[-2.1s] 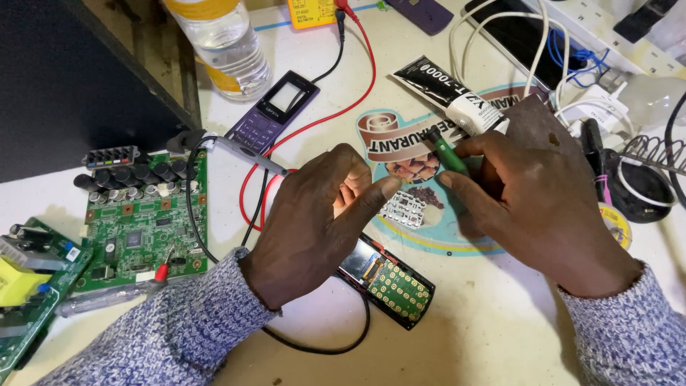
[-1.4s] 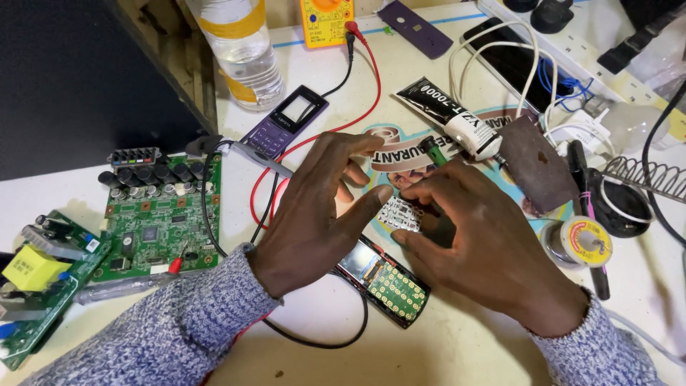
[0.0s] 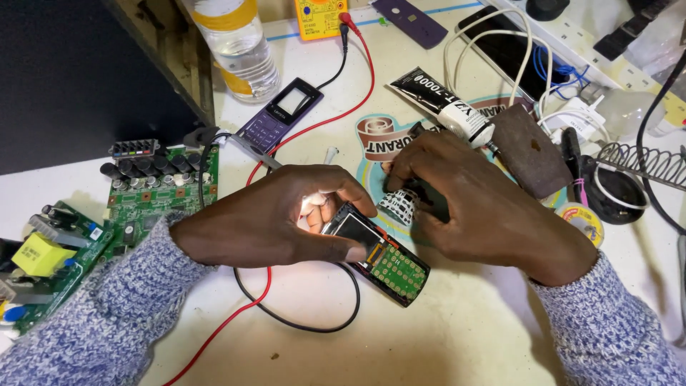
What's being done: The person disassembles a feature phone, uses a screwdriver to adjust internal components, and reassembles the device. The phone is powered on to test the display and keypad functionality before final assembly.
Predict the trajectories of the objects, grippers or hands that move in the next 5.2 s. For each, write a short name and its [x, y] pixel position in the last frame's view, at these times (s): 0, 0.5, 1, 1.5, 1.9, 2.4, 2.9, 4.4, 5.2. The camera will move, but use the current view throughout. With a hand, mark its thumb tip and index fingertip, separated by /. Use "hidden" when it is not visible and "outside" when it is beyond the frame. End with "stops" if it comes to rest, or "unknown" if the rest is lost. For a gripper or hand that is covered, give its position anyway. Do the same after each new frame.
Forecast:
opened feature phone body: [377, 255] [376, 253] [376, 250] [382, 252] [382, 252] [379, 219] [393, 218] [399, 215] [404, 215]
white keypad dome sheet: [398, 207] [394, 198] [397, 202] [398, 200] [388, 193] [416, 174] [426, 184] [442, 212] [438, 217]
left hand: [362, 255]/[371, 218] [361, 266]/[373, 211] [342, 262]/[371, 209] [371, 200]/[373, 191] [377, 202]/[379, 194] [356, 190]/[352, 184] [376, 240]/[383, 187] [430, 235]/[441, 165] [422, 237]/[444, 166]
right hand: [427, 213]/[394, 189] [406, 203]/[403, 177] [409, 215]/[408, 199] [411, 212]/[407, 189] [406, 199]/[415, 170] [440, 174]/[438, 165] [446, 186]/[453, 175] [459, 217]/[452, 228] [447, 246]/[474, 196]

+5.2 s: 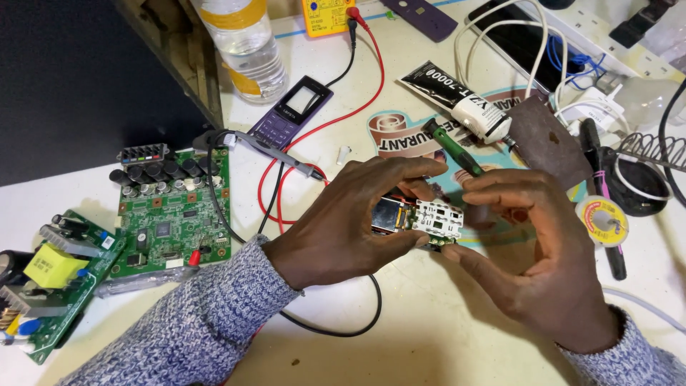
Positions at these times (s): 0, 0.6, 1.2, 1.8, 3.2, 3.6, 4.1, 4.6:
left hand: [422, 238]/[442, 166] [419, 240]/[446, 168] [422, 239]/[444, 174] [415, 246]/[442, 173] [402, 220]/[417, 218] [407, 222]/[420, 202] stops
right hand: [448, 247]/[474, 196] [453, 256]/[474, 209] [442, 253]/[455, 210] [439, 258]/[439, 222] [446, 239]/[448, 215] [445, 243]/[446, 204] [447, 242]/[439, 211] [473, 183]/[482, 161]

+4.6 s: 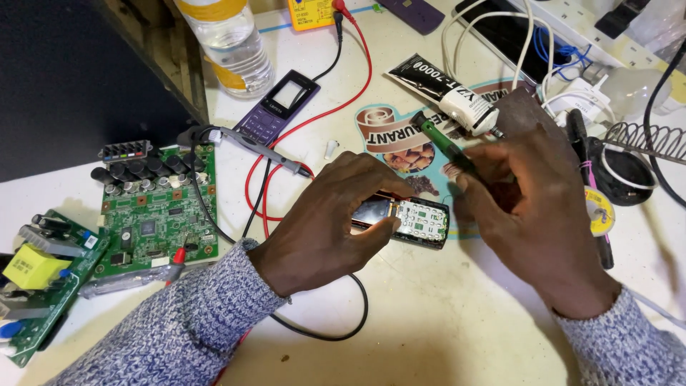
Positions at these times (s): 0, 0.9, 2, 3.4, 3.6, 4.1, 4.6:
green screwdriver: [449, 148] [484, 135] [480, 138] [479, 143] [481, 142] [533, 140] [461, 324]
left hand: [394, 220]/[412, 198] [402, 237]/[419, 189] [402, 233]/[414, 199] [400, 202]/[401, 209] [403, 203]/[403, 209] [406, 204]/[401, 210] [405, 210]/[400, 212]
right hand: [461, 177]/[470, 155] [459, 160]/[470, 141] [456, 169]/[463, 147] [454, 170]/[467, 155] [455, 169]/[464, 152] [512, 169]/[502, 163] [473, 282]/[442, 271]

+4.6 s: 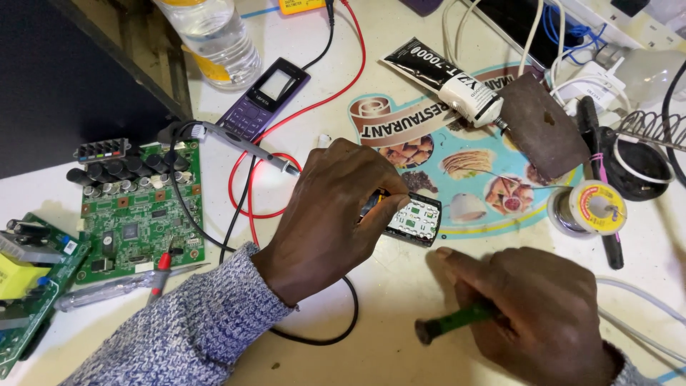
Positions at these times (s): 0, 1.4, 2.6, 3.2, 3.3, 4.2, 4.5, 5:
opened feature phone body: [392, 213] [393, 216] [388, 213] [386, 214] [386, 215] [389, 215] [402, 211] [406, 207]
white keypad dome sheet: [415, 219] [415, 222] [410, 219] [411, 221] [411, 222] [417, 218] [428, 206] [430, 202]
green screwdriver: [461, 320] [441, 315] [440, 315] [438, 317] [438, 317] [480, 197] [486, 156] [497, 142]
left hand: [403, 200]/[398, 202] [402, 202]/[397, 204] [378, 215]/[414, 185] [378, 226]/[418, 191] [379, 226]/[419, 190] [391, 231]/[408, 171] [399, 218]/[398, 194] [415, 211]/[424, 187]
right hand: [474, 274]/[441, 264] [448, 271]/[433, 237] [453, 274]/[434, 240] [454, 274]/[431, 242] [449, 272]/[430, 243] [449, 200]/[441, 200] [457, 178]/[445, 171] [457, 176]/[440, 171]

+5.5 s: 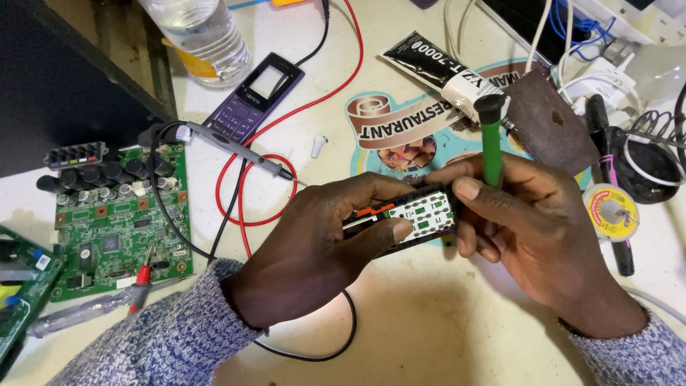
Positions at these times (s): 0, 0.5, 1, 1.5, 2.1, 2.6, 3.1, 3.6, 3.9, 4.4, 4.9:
green screwdriver: [491, 152] [460, 165] [449, 170] [446, 170] [446, 168] [446, 167] [445, 166] [456, 156] [464, 154] [503, 167] [513, 164]
left hand: [410, 223]/[424, 202] [409, 223]/[426, 201] [408, 223]/[427, 201] [407, 222]/[427, 202] [420, 206]/[411, 224] [417, 205]/[413, 224] [416, 205]/[419, 223] [419, 206]/[418, 226] [418, 205]/[412, 231] [410, 196]/[405, 228] [414, 232]/[416, 207]
right hand: [461, 188]/[434, 178] [456, 203]/[439, 185] [447, 208]/[446, 187] [440, 206]/[444, 187] [447, 205]/[440, 186] [445, 206]/[441, 183] [440, 204]/[439, 187] [462, 195]/[438, 185] [465, 193]/[444, 186] [435, 215]/[479, 203] [444, 214]/[489, 198]

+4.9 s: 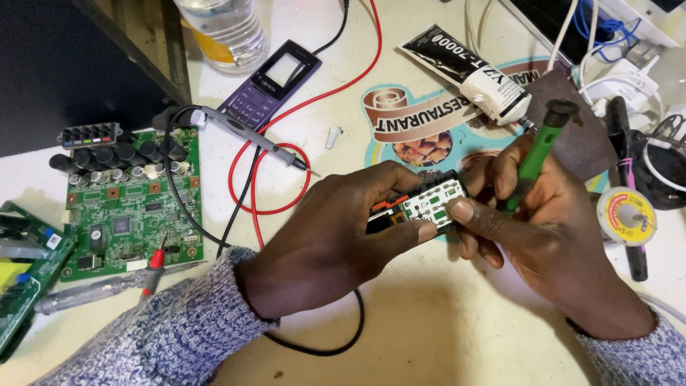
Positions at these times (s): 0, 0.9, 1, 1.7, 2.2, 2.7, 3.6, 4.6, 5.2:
opened feature phone body: [413, 210] [416, 217] [417, 217] [423, 215] [416, 209] [416, 208] [370, 134] [377, 138] [389, 146]
white keypad dome sheet: [433, 206] [435, 215] [437, 215] [447, 211] [438, 204] [439, 202] [385, 175] [376, 174] [383, 186]
green screwdriver: [535, 161] [527, 166] [533, 166] [536, 147] [525, 157] [528, 156] [530, 153] [517, 138] [543, 141]
left hand: [432, 226]/[432, 201] [437, 232]/[434, 202] [437, 232]/[438, 200] [430, 210]/[443, 201] [425, 205]/[439, 193] [425, 202]/[438, 198] [394, 151]/[379, 106] [397, 172]/[387, 131] [407, 166]/[400, 131]
right hand: [460, 210]/[508, 195] [450, 201]/[501, 202] [451, 200]/[503, 198] [497, 168]/[494, 176] [466, 205]/[502, 187] [469, 206]/[502, 189] [466, 164]/[459, 168] [456, 150]/[481, 175] [430, 159]/[496, 174]

